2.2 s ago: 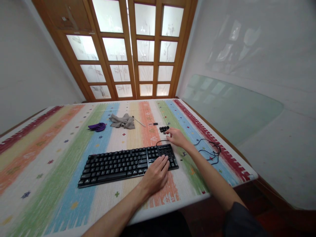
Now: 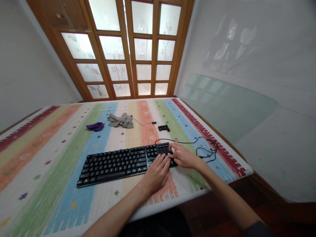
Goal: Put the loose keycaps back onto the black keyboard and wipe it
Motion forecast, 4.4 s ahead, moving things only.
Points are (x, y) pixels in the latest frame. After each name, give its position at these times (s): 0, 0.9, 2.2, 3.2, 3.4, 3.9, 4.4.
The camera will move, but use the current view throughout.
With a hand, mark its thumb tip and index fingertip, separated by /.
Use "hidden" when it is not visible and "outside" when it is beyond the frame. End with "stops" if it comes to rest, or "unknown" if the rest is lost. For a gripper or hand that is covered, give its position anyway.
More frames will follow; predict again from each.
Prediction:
black keycap: (168, 130) (170, 130) (170, 149) hidden hidden hidden hidden
black keycap: (166, 126) (166, 126) (166, 126) (166, 126) (166, 125) (169, 141) (169, 146)
left hand: (167, 171)/(171, 160) (166, 171)/(171, 161) (166, 171)/(172, 160) (166, 172)/(171, 161) (166, 172)/(171, 161) (166, 163)/(170, 154) (154, 133)/(156, 130)
right hand: (172, 156)/(171, 161) (168, 132)/(168, 129) (169, 154)/(173, 151) (170, 129)/(167, 125) (167, 127)/(164, 126) (169, 144)/(167, 142) (168, 149)/(169, 148)

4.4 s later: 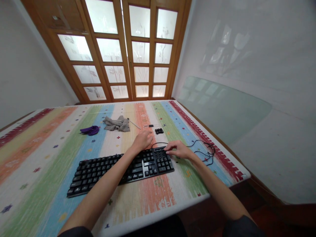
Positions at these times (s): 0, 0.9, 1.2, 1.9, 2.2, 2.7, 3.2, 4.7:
black keycap: (157, 133) (157, 132) (157, 135) (157, 157) hidden hidden hidden hidden
black keycap: (162, 132) (162, 132) (162, 132) (163, 132) (163, 132) (162, 139) (163, 154) hidden
left hand: (150, 137)/(153, 134) (157, 135)/(158, 134) (157, 138)/(158, 137) (156, 158)/(158, 159) (155, 157)/(158, 161) (155, 158)/(158, 160) (156, 158)/(158, 160) (156, 158)/(156, 162)
right hand: (165, 154)/(166, 153) (165, 151)/(170, 157) (168, 144)/(168, 147) (165, 134)/(161, 133) (164, 134)/(162, 135) (164, 141)/(162, 140) (165, 156)/(163, 157) (161, 134)/(158, 133)

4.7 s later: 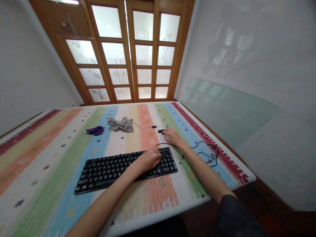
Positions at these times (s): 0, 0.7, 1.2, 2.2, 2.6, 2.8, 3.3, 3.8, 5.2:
black keycap: (163, 131) (164, 131) (164, 154) hidden hidden hidden hidden hidden hidden
black keycap: (159, 131) (159, 131) (159, 131) (159, 131) (160, 130) (159, 130) (159, 144) (162, 153) hidden
black keycap: (161, 131) (161, 131) (161, 131) (161, 131) (164, 131) (163, 130) (166, 139) (167, 152) hidden
left hand: (160, 159)/(160, 162) (161, 158)/(160, 161) (156, 154)/(159, 158) (159, 133)/(161, 128) (161, 133)/(163, 132) (161, 133)/(163, 132) (162, 148)/(164, 147) (161, 154)/(164, 156) (159, 152)/(163, 156)
right hand: (164, 135)/(162, 134) (163, 136)/(163, 134) (166, 158)/(163, 156) (164, 156)/(164, 158) (167, 132)/(164, 130) (165, 132)/(162, 131) (167, 141)/(166, 141) (169, 154)/(167, 155) (169, 152)/(167, 155)

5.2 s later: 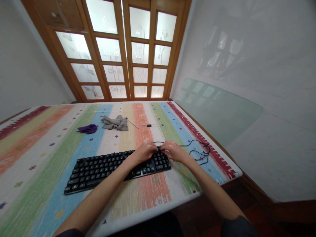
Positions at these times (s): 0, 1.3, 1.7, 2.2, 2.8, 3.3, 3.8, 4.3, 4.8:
black keyboard: (119, 169) (119, 169) (119, 169) (119, 169) (119, 169) (119, 169) (124, 166) (136, 153) (134, 154)
left hand: (153, 150)/(157, 155) (155, 151)/(157, 154) (153, 152)/(156, 152) (153, 152)/(156, 154) (153, 156)/(154, 158) (138, 157)/(141, 148) (89, 186)/(76, 161) (106, 170)/(98, 148) (109, 130)/(107, 119)
right hand: (162, 151)/(161, 154) (157, 152)/(157, 154) (158, 151)/(157, 152) (158, 155)/(155, 155) (157, 159)/(154, 148) (160, 176)/(156, 146) (164, 174)/(159, 145) (169, 160)/(165, 136) (169, 158)/(168, 137)

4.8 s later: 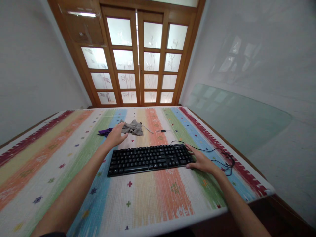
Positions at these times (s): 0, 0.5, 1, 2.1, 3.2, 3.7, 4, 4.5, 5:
gray cloth: (132, 128) (134, 129) (132, 147) (125, 150) (130, 152) (129, 157) (131, 165) (123, 158) (145, 160)
left hand: (127, 134)/(125, 123) (130, 133)/(131, 131) (125, 145)/(125, 141) (124, 176)/(113, 148) unknown
right hand: (186, 166)/(184, 144) (190, 166)/(186, 152) (139, 152)/(137, 137) (118, 160)/(111, 161) (115, 164)/(111, 158) (127, 170)/(117, 172) (134, 169)/(128, 174) (124, 172)/(113, 175) (147, 174)/(141, 179)

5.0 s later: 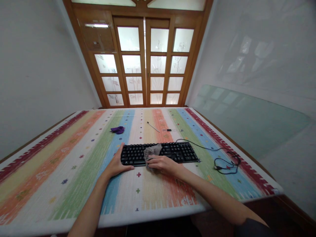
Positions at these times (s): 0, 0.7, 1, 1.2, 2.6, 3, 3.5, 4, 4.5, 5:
gray cloth: (153, 155) (131, 145) (135, 146) (145, 145) (160, 152) (164, 148) (152, 152) (156, 150) (175, 138) (170, 147)
left hand: (133, 167)/(123, 143) (134, 167)/(122, 141) (134, 167)/(123, 143) (133, 167)/(125, 145) (130, 154)/(132, 146) (131, 153)/(132, 146) (135, 160)/(133, 147) (135, 159)/(134, 147) (135, 159)/(134, 147) (138, 164)/(134, 147)
right hand: (154, 167)/(149, 171) (132, 151)/(123, 151) (144, 149)/(134, 151) (156, 150)/(146, 152) (157, 167)/(150, 165) (166, 154)/(160, 150) (139, 160)/(136, 154) (162, 156)/(154, 153) (173, 141)/(171, 139) (173, 156)/(167, 151)

